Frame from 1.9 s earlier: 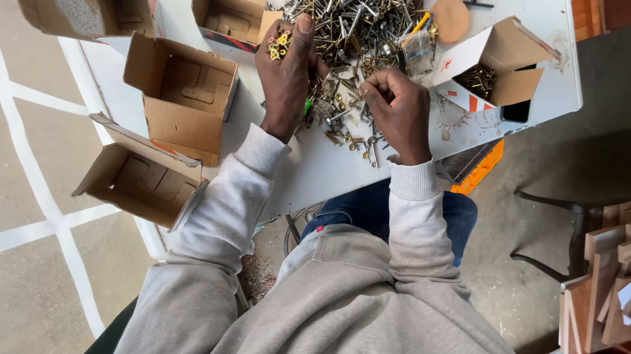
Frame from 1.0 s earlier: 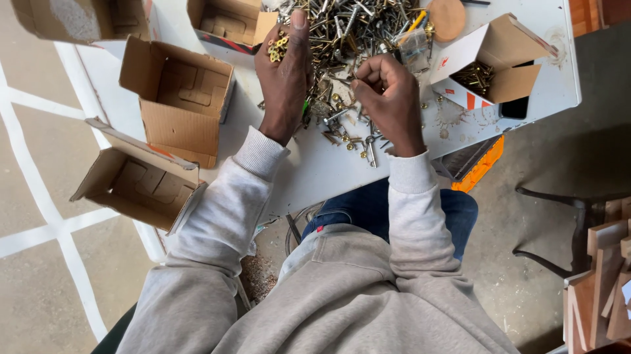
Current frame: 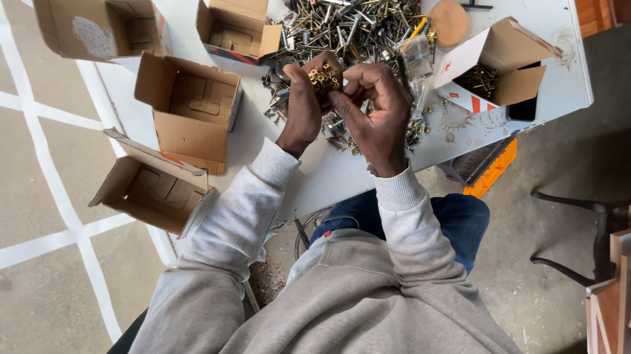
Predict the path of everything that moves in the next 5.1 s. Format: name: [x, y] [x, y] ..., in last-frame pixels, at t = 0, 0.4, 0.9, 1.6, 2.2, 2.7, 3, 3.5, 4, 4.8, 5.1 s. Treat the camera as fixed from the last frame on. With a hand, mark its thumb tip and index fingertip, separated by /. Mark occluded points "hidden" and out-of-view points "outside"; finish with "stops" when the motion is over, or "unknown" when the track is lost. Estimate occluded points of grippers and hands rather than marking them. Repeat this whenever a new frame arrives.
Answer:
bunch of gold screws: [323, 80] [315, 81] [422, 113] hidden hidden hidden hidden hidden hidden hidden hidden
white and orange screw box: [484, 72] [484, 72] [484, 72] [484, 72] [484, 72] [484, 72] [484, 72] [514, 68] [501, 68] stops
left hand: [289, 71]/[337, 85] [343, 81]/[336, 90] [459, 117]/[433, 129] [496, 62]/[520, 66] [498, 76]/[498, 80] [507, 43]/[516, 49] [484, 67]/[486, 77] [525, 77]/[537, 63] [530, 55]/[507, 60] [495, 84]/[517, 55] [493, 66]/[517, 54]
right hand: [335, 89]/[346, 77] [354, 112]/[370, 98] [528, 186]/[526, 188] [451, 190]/[447, 192] [445, 188]/[443, 197] [443, 190]/[441, 198] [439, 189]/[440, 199] [437, 190]/[442, 204] [432, 190]/[432, 197] [434, 191]/[437, 203] [435, 191]/[431, 194]

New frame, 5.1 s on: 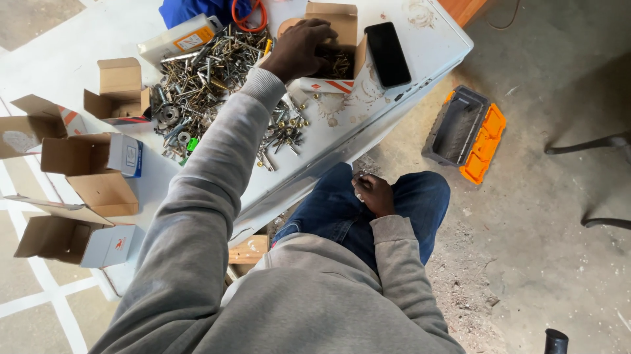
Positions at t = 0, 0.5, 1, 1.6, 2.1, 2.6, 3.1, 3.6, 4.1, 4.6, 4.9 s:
white and orange screw box: [330, 55] [330, 56] [318, 62] stops
left hand: [324, 58]/[335, 41] [338, 62]/[332, 60] [284, 78]/[272, 99] [146, 116]/[160, 139] [176, 113]/[169, 106] [160, 101]/[157, 96] [146, 100]/[148, 95] [97, 100]/[119, 105] [104, 100]/[134, 115] [103, 97]/[132, 114] [102, 99]/[127, 118]
right hand: [353, 181]/[355, 185] [352, 182]/[354, 187] [349, 183]/[352, 184] [256, 133]/[265, 128] [230, 117]/[235, 107] [196, 81]/[194, 75] [171, 104]/[164, 86] [233, 86]/[229, 81] [207, 108]/[220, 96] [225, 108]/[222, 106] [221, 112]/[223, 114]

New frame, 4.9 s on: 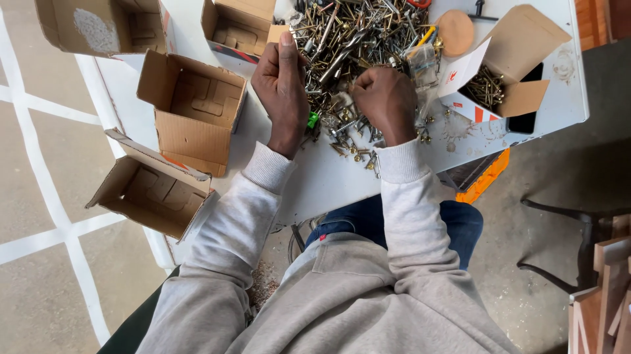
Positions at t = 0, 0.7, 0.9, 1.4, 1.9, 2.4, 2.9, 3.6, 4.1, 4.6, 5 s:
small clear plastic bag: [423, 61] [423, 61] [423, 61] [423, 61] [423, 61] [423, 61] [423, 61] hidden hidden [390, 84] [393, 83]
small bunch of brass screws: hidden [358, 73] [361, 77] [315, 43] [338, 55] [357, 81] [353, 67] [322, 41] [326, 41] [322, 42] [341, 55]
left hand: [286, 37]/[295, 70] [355, 63]/[349, 58] [365, 82]/[365, 66] [317, 47]/[315, 30] [344, 65]/[335, 34] [366, 89]/[361, 50] [363, 79]/[359, 47] [325, 46]/[336, 33] [329, 47]/[339, 36] [327, 46]/[336, 35] [351, 62]/[358, 55]
right hand: [353, 86]/[354, 90] [352, 84]/[356, 80] [359, 83]/[356, 84] [344, 69]/[349, 77] [372, 91]/[372, 91] [360, 89]/[361, 76] [354, 82]/[346, 85] [404, 47]/[410, 40] [402, 43]/[405, 41] [380, 68]/[379, 64] [384, 67]/[386, 65]

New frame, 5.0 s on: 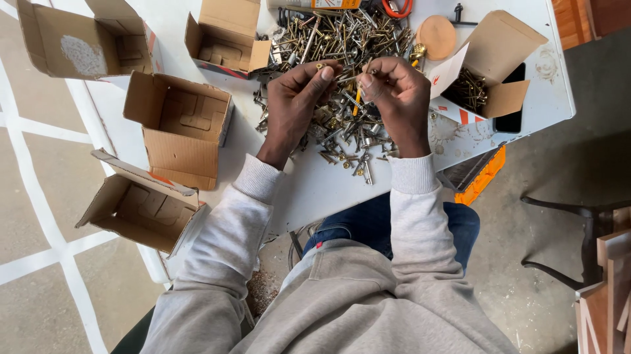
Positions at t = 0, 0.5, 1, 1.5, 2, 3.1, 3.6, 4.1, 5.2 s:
small bunch of brass screws: [320, 67] [339, 85] [332, 89] [333, 89] [334, 91] [341, 97] [345, 95] [342, 82] [302, 58]
left hand: [330, 73]/[338, 65] [338, 85]/[346, 90] [351, 96]/[345, 85] [353, 97]/[343, 83] [353, 98]/[345, 83] [354, 104]/[359, 86] [359, 103]/[359, 83] [345, 90]/[357, 80] [301, 60]/[324, 73]
right hand: [362, 76]/[365, 74] [353, 85]/[351, 85] [361, 96]/[363, 85] [370, 114]/[402, 78] [364, 103]/[377, 87] [356, 105]/[362, 97] [354, 98]/[358, 93] [353, 89]/[341, 99] [396, 63]/[397, 56]

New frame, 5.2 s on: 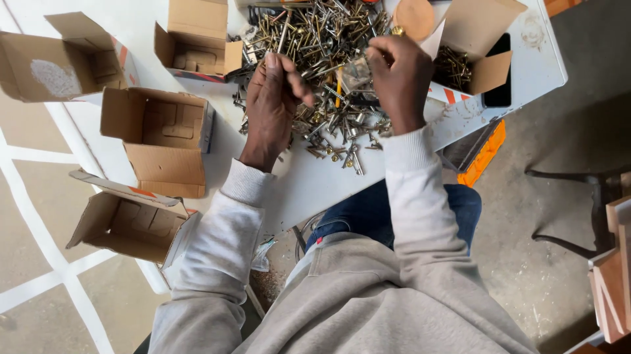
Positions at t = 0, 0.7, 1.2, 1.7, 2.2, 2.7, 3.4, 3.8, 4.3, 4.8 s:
small bunch of brass screws: [270, 56] [277, 58] [275, 57] [276, 59] [288, 64] [289, 71] [293, 78] [312, 88] [264, 75] [274, 82]
long brass screw: hidden hidden [354, 57] [351, 67] [338, 74] [332, 76] hidden hidden hidden hidden
left hand: [270, 58]/[295, 69] [277, 58]/[299, 73] [276, 58]/[298, 71] [280, 59]/[301, 73] [291, 65]/[312, 76] [299, 71]/[311, 86] [307, 76]/[330, 67] [322, 87]/[329, 86] [283, 65]/[283, 84] [290, 68]/[282, 97]
right hand: [372, 50]/[372, 43] [355, 48]/[360, 45] [351, 61]/[356, 52] [344, 72]/[345, 63] [338, 79]/[334, 68] [324, 78]/[333, 74] [311, 91]/[308, 82] [336, 116]/[337, 111] [340, 120]/[344, 117] [341, 120]/[346, 118]

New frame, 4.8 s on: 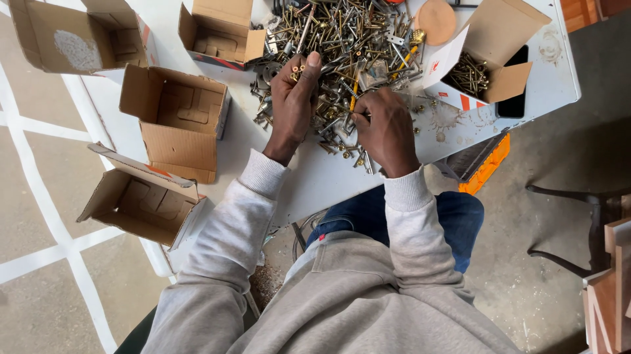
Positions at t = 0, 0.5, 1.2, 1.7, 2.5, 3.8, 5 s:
small bunch of brass screws: [298, 72] [329, 84] [281, 68] [280, 70] [306, 77] [291, 80] [308, 86]
long brass screw: hidden hidden [351, 73] [363, 65] [349, 82] [344, 77] [373, 63]
left hand: [315, 59]/[303, 88] [344, 76]/[346, 90] [261, 43]/[283, 84] [306, 53]/[299, 83] [344, 79]/[352, 73] [333, 67]/[328, 58] [347, 75]/[347, 60]
right hand: [356, 118]/[363, 116] [348, 93]/[354, 91] [345, 77]/[355, 80] [363, 62]/[359, 64] [350, 71]/[355, 70] [348, 85]/[348, 76] [365, 69]/[375, 53]

